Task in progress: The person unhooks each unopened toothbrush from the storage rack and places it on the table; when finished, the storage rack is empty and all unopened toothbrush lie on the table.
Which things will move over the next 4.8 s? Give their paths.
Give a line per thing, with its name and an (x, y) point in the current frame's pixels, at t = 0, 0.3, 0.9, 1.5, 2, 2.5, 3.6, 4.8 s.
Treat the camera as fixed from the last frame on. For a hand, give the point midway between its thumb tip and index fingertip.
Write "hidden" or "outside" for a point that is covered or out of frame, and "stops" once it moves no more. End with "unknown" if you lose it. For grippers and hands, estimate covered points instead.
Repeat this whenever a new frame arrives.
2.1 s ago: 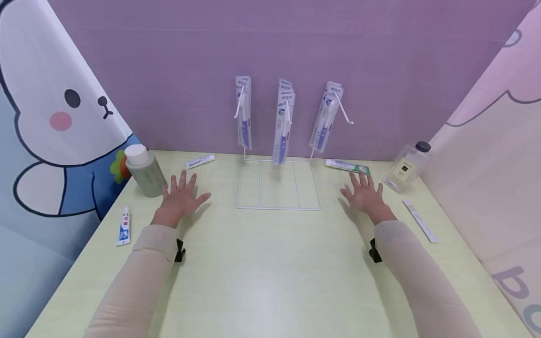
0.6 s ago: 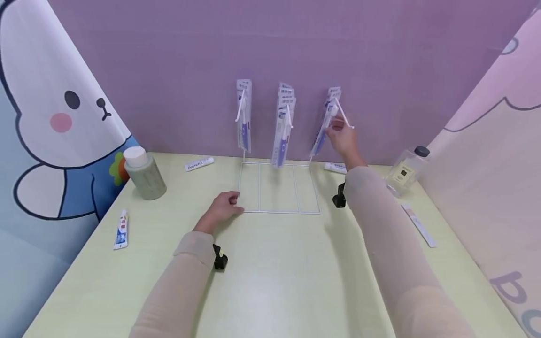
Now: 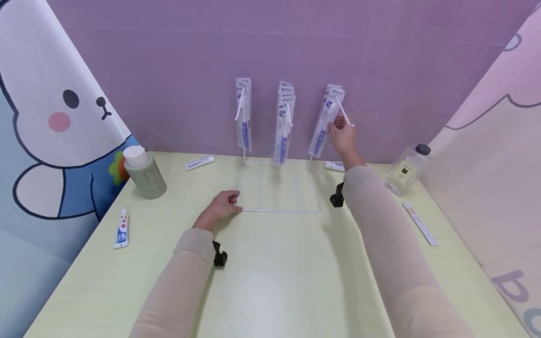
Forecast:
packaged purple toothbrush: (325, 124) (339, 125) (341, 174) (336, 204) stops
packaged purple toothbrush: (326, 99) (326, 99) (326, 99) (326, 99) (326, 99) (326, 99) (323, 119) (359, 138)
right hand: (330, 120) (342, 120) (347, 159) (336, 189) (336, 190) (336, 164) (325, 115) (364, 126)

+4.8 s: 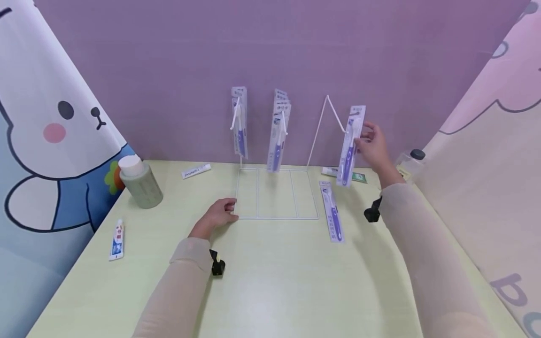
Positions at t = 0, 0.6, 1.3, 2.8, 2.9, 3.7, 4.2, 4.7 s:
packaged purple toothbrush: (351, 146) (349, 200) (349, 211) hidden hidden hidden (347, 210) (347, 210)
packaged purple toothbrush: (278, 138) (278, 138) (278, 138) (279, 138) (277, 138) (283, 141) (305, 154) (319, 192)
right hand: (359, 131) (351, 183) (349, 196) (287, 132) (285, 133) (289, 129) (310, 138) (324, 171)

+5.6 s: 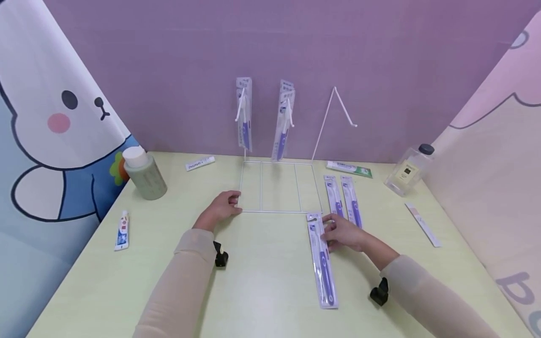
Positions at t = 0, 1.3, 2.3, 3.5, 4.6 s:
packaged purple toothbrush: (282, 127) (282, 127) (284, 129) (301, 188) (296, 261)
right hand: (320, 230) (295, 124) (288, 115) (310, 160) (296, 228)

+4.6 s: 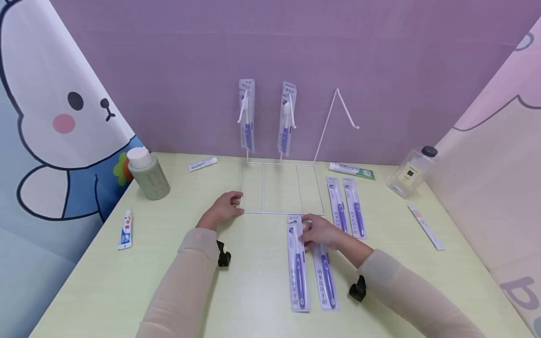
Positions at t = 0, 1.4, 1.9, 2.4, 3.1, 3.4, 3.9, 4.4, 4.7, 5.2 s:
packaged purple toothbrush: (287, 119) (287, 119) (286, 121) (285, 122) (295, 134) (297, 159) (283, 213) (277, 249) (277, 258) (277, 263)
right hand: (298, 230) (293, 129) (290, 115) (287, 112) (299, 117) (304, 136) (292, 182) (281, 215) (279, 224) (279, 230)

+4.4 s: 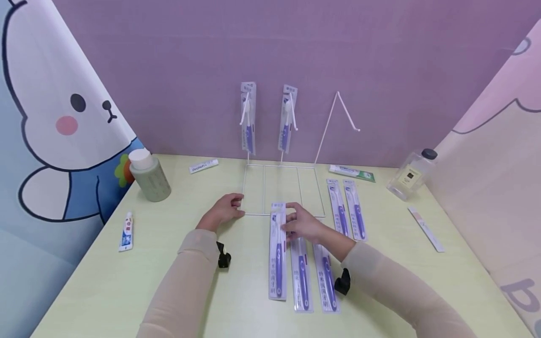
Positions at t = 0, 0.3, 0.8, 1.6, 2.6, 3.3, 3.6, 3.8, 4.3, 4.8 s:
packaged purple toothbrush: (278, 251) (278, 259) (278, 264) stops
packaged purple toothbrush: (287, 119) (287, 119) (287, 119) (287, 119) (287, 120) (292, 122) (295, 134) (290, 148) (280, 187) (263, 232)
right hand: (282, 216) (280, 226) (279, 231) (291, 166) (290, 110) (295, 110) (301, 116) (298, 127) (290, 160) (270, 199)

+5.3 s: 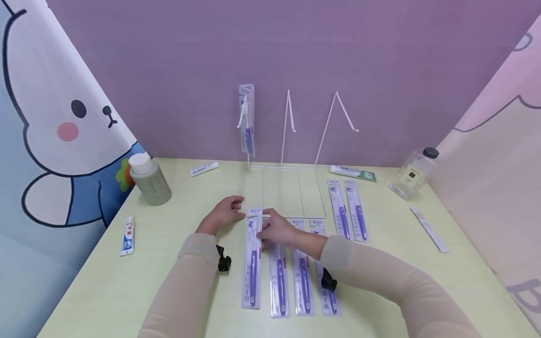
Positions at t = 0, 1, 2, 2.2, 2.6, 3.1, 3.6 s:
packaged purple toothbrush: (253, 258) (254, 272) stops
left hand: (242, 207) (242, 206) (242, 206) (240, 199) (232, 156) (238, 132) (243, 123)
right hand: (258, 224) (274, 222) (317, 206) stops

